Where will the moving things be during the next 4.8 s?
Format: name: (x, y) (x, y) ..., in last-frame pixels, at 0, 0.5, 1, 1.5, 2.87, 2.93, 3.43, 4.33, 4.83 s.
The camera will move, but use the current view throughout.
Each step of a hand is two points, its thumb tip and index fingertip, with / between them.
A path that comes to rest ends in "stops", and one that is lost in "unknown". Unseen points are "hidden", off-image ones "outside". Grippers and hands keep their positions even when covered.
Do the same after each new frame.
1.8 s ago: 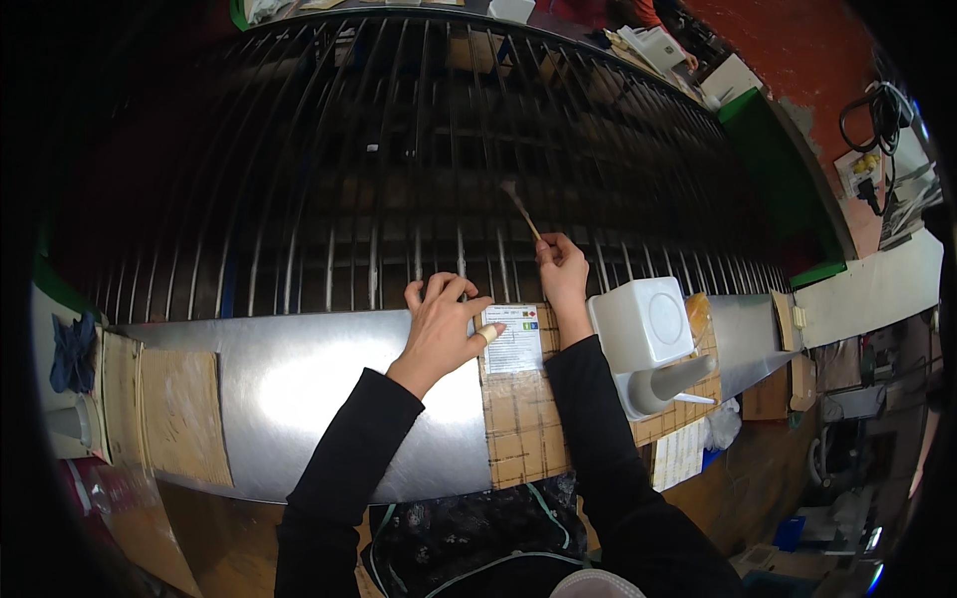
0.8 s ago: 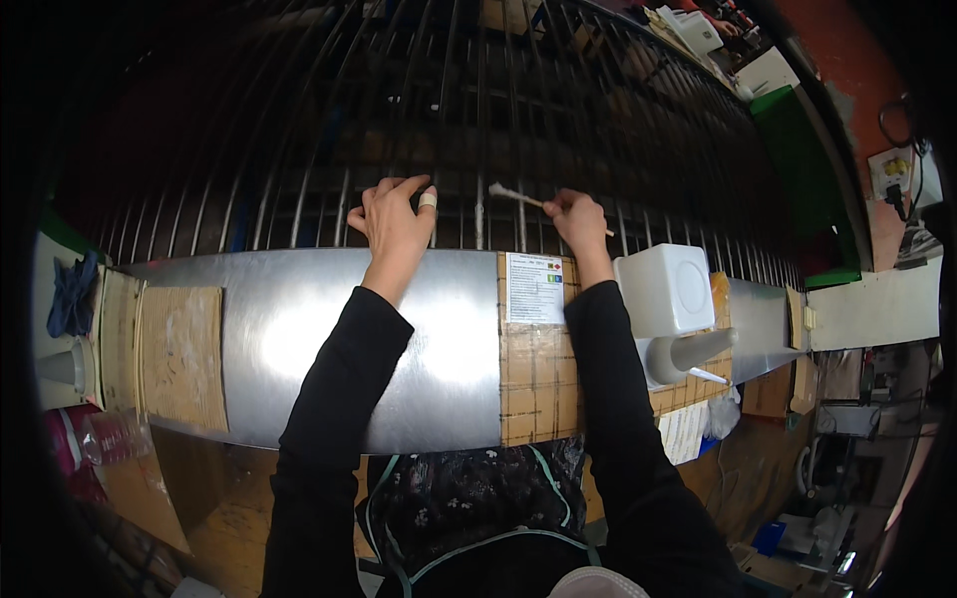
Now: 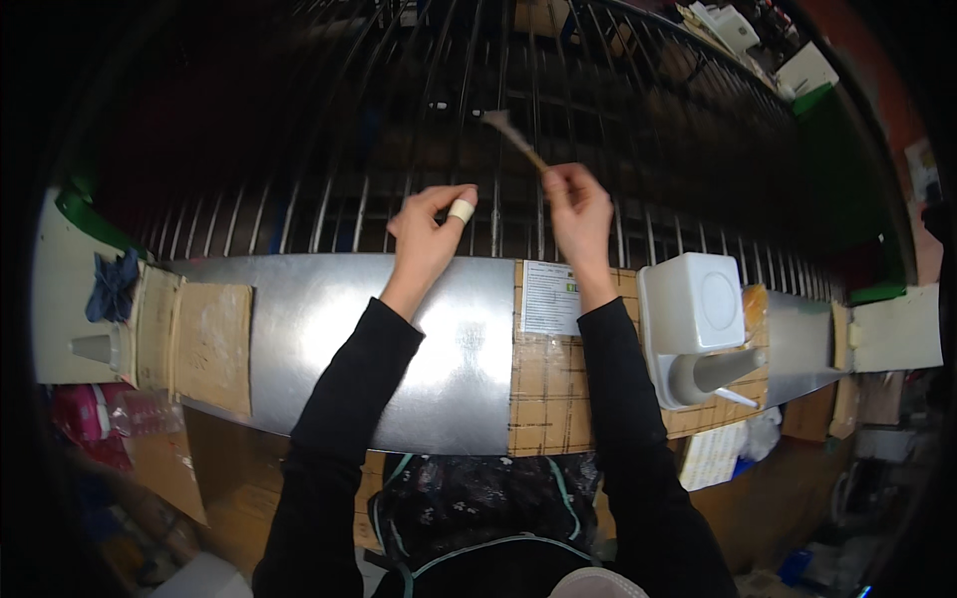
wooden swab stick with white tip: (535, 158) (449, 130) (432, 222) (412, 230) (405, 212) (408, 202) (406, 200) (389, 234) (341, 230)
left hand: (474, 197)/(471, 187) (431, 151)/(425, 159) (447, 222)/(439, 218) (428, 231)/(417, 228) (420, 221)/(408, 219) (424, 204)/(413, 202) (423, 202)/(409, 201) (401, 232)/(393, 231) (358, 230)/(351, 227)
right hand: (548, 177)/(551, 175) (448, 305)/(431, 289) (426, 316)/(414, 313) (420, 313)/(408, 311) (420, 315)/(411, 315) (420, 314)/(412, 313) (420, 307)/(414, 308) stops

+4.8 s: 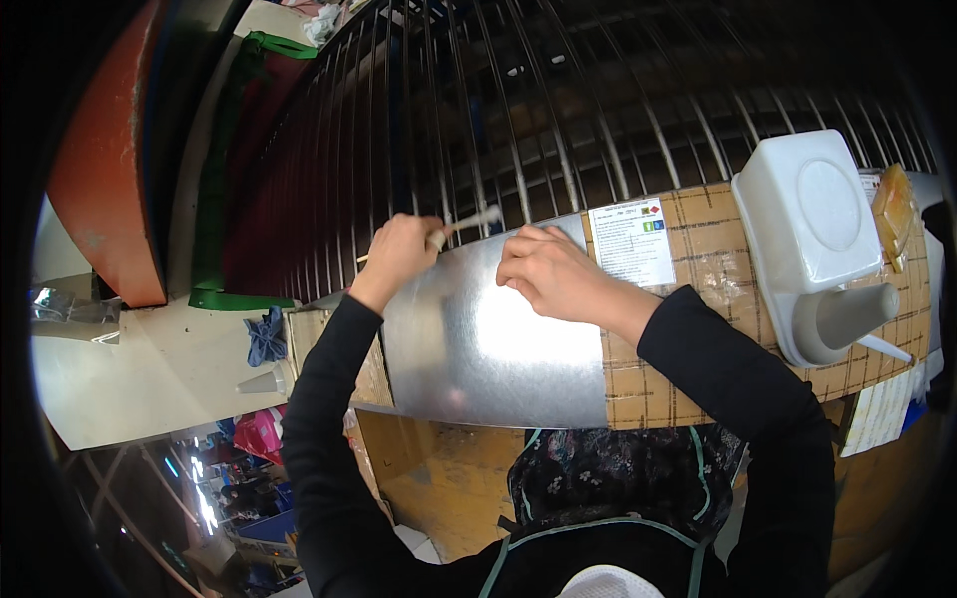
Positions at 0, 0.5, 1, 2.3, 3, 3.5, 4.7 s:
wooden swab stick with white tip: (431, 235) (448, 206) (436, 220) (523, 183) (503, 148) (576, 140) (648, 53)
left hand: (445, 229)/(441, 228) (460, 210)/(457, 213) (452, 217)/(442, 224) (530, 191)/(532, 190) (513, 141)/(510, 140) (582, 143)/(582, 140) (611, 150)/(592, 157)
right hand: (513, 283)/(509, 285) (513, 282)/(510, 286) (513, 281)/(509, 283) (509, 277)/(503, 282) (507, 278)/(502, 282) (505, 281)/(503, 286) (634, 41)/(629, 52)

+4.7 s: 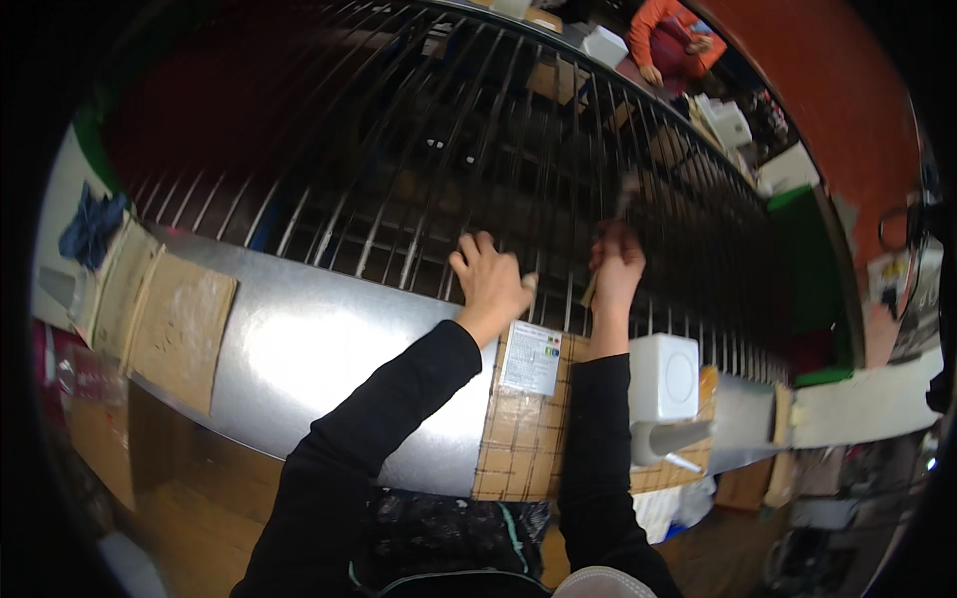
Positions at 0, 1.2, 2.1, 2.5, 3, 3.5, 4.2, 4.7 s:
left hand: (532, 279)/(511, 274) (545, 295)/(547, 281) (546, 297)/(546, 286) (540, 294)/(540, 281) (540, 290)/(538, 279) (542, 288)/(540, 280) (541, 280)/(538, 275) (521, 280)/(515, 267)
right hand: (610, 227)/(597, 228) (567, 166)/(570, 169) (568, 198)/(570, 195) (560, 161)/(560, 156) (560, 168)/(558, 163) (569, 180)/(566, 176) (559, 169)/(557, 163) (544, 263)/(544, 255)

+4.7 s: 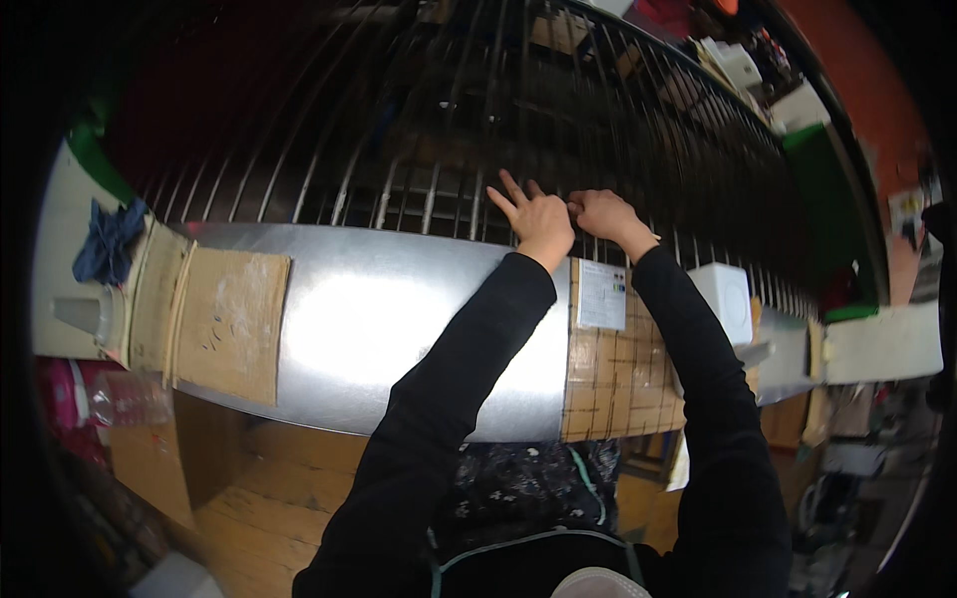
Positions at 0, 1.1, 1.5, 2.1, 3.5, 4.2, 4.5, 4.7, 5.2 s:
wooden swab stick with white tip: hidden (660, 201) (671, 197) (630, 232) hidden hidden hidden hidden hidden
left hand: (558, 222)/(549, 210) (579, 247)/(569, 236) (616, 251)/(602, 242) (611, 249)/(596, 238) (618, 249)/(609, 243) (620, 253)/(615, 245) (619, 239)/(615, 232) (618, 234)/(616, 230) (619, 240)/(620, 240)
right hand: (577, 204)/(575, 196) (662, 203)/(659, 205) (672, 202)/(670, 198) (621, 224)/(621, 220) (617, 174)/(618, 168) (613, 154)/(614, 146) (614, 142)/(616, 138) (606, 117)/(608, 110) (605, 93)/(608, 90)

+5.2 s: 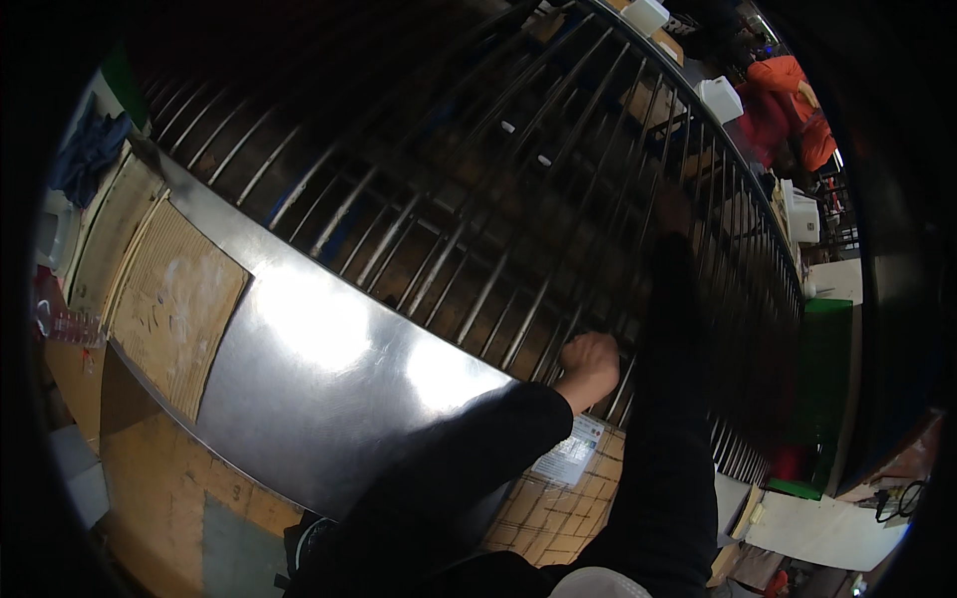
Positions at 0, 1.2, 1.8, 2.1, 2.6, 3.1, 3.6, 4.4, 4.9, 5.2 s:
wooden swab stick with white tip: hidden hidden hidden hidden hidden hidden (674, 360) (652, 362) (610, 384) (468, 444)
blue cloth rag: (87, 152) (87, 152) (87, 152) (87, 152) (87, 152) (87, 152) (87, 152) (87, 152) (77, 161) (130, 126)
left hand: (597, 364)/(598, 363) (597, 359)/(599, 355) (599, 349)/(601, 351) (600, 348)/(601, 349) (600, 349)/(602, 347) (605, 346)/(595, 333) (544, 276)/(530, 270) (564, 308)/(547, 272) (128, 119)/(107, 90) (122, 124)/(121, 119)
right hand: (659, 189)/(663, 186) (654, 221)/(656, 208) (657, 219)/(657, 210) (659, 215)/(659, 205) (656, 225)/(656, 213) (641, 251)/(650, 249) (661, 360)/(658, 353) (641, 351)/(646, 337) (593, 379)/(594, 360) (461, 431)/(458, 421)

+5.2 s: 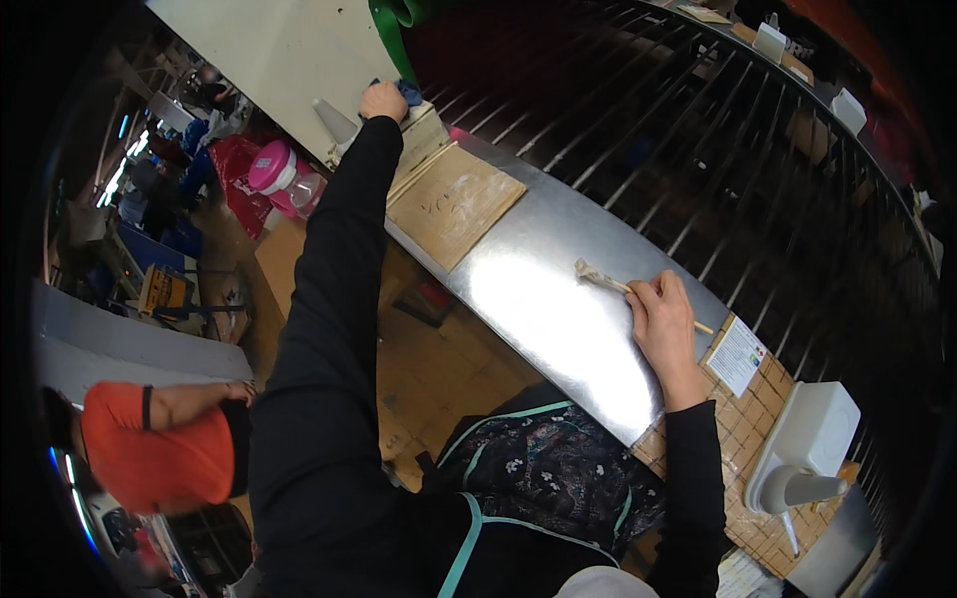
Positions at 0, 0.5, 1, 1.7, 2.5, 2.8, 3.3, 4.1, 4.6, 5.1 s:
wooden swab stick with white tip: (640, 296) (581, 257) (420, 202) stops
blue cloth rag: (404, 96) (466, 273) (428, 303) (655, 253) (785, 319) (740, 306) (733, 295) (725, 303) (734, 307) (761, 323)
left hand: (397, 93)/(392, 91) (448, 255)/(451, 270) (401, 289)/(417, 274) (632, 231)/(660, 235) (754, 331)/(767, 295) (735, 307)/(743, 299) (735, 290)/(739, 305) (728, 276)/(728, 308) (736, 293)/(737, 296) (747, 335)/(761, 314)
right hand: (636, 298)/(636, 288) (571, 246)/(572, 246) (438, 183)/(446, 180) (658, 314)/(685, 268) (797, 321)/(783, 293) (753, 304)/(735, 300) (721, 318)/(729, 314) (766, 308)/(775, 283) (762, 303)/(755, 276) (791, 322)/(780, 322)

